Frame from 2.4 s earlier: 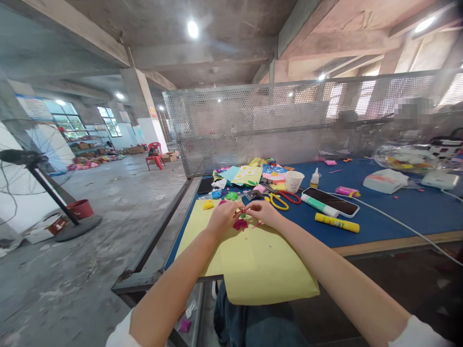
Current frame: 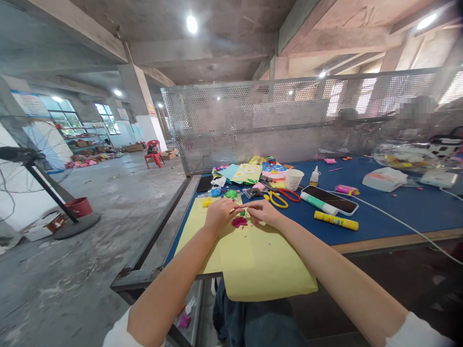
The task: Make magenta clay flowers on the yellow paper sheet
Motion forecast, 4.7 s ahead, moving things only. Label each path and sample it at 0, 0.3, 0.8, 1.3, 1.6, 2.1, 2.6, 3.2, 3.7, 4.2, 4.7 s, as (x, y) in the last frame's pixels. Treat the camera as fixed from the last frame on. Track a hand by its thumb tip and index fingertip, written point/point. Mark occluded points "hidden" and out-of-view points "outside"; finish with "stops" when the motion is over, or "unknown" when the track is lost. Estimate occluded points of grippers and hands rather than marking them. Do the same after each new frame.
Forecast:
left hand: (243, 210)/(237, 210) (243, 209)/(240, 208) (242, 209)/(246, 207) (243, 209)/(242, 209) (242, 208)/(242, 205) (241, 209)/(242, 202) (239, 208)/(241, 201) (241, 209)/(242, 203) (245, 213)/(247, 204) (245, 211)/(245, 208) (243, 206)/(243, 204)
right hand: (247, 211)/(239, 210) (243, 208)/(243, 208) (244, 206)/(250, 208) (244, 206)/(244, 205) (244, 208)/(241, 209) (248, 198)/(253, 206) (244, 207)/(246, 208) (245, 206)/(247, 210) (244, 208)/(248, 215) (243, 208)/(249, 216) (244, 205)/(242, 208)

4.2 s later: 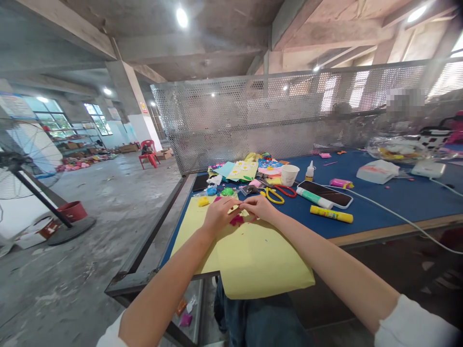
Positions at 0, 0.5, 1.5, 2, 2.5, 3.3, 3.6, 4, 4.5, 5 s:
tiny magenta clay piece: (239, 204) (239, 201) (239, 202) (239, 202) (240, 205) (237, 218) (237, 218) hidden hidden hidden
left hand: (241, 208)/(242, 206) (239, 204)/(239, 202) (239, 204)/(238, 204) (239, 205)/(239, 204) (227, 197)/(230, 193) (229, 199)/(231, 193) (229, 199)/(232, 193) (229, 200)/(231, 193) (230, 201)/(233, 195) (233, 207)/(236, 207)
right hand: (239, 206)/(245, 214) (239, 203)/(238, 206) (240, 204)/(238, 199) (240, 205)/(238, 202) (242, 205)/(239, 208) (240, 219)/(236, 223) (241, 219)/(237, 223) (239, 221)/(236, 225) (239, 218)/(239, 226) (242, 217)/(235, 219)

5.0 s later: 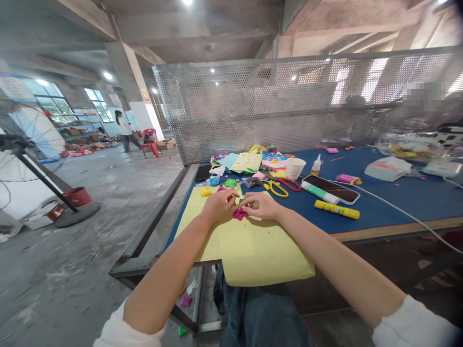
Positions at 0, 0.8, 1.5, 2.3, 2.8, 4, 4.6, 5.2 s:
magenta clay flower: (239, 214) (239, 214) (242, 192) (242, 196) (245, 200) (246, 203) stops
left hand: (235, 198)/(238, 198) (235, 195)/(238, 196) (243, 197)/(243, 200) (243, 195)/(242, 197) (243, 194)/(241, 201) (233, 186)/(235, 190) (232, 186)/(233, 186) (243, 197)/(241, 204)
right hand: (244, 208)/(237, 210) (242, 210)/(240, 208) (247, 191)/(243, 184) (242, 199)/(238, 192) (243, 197)/(240, 195) (241, 201)/(238, 195) (241, 205)/(237, 197) (241, 198)/(239, 194)

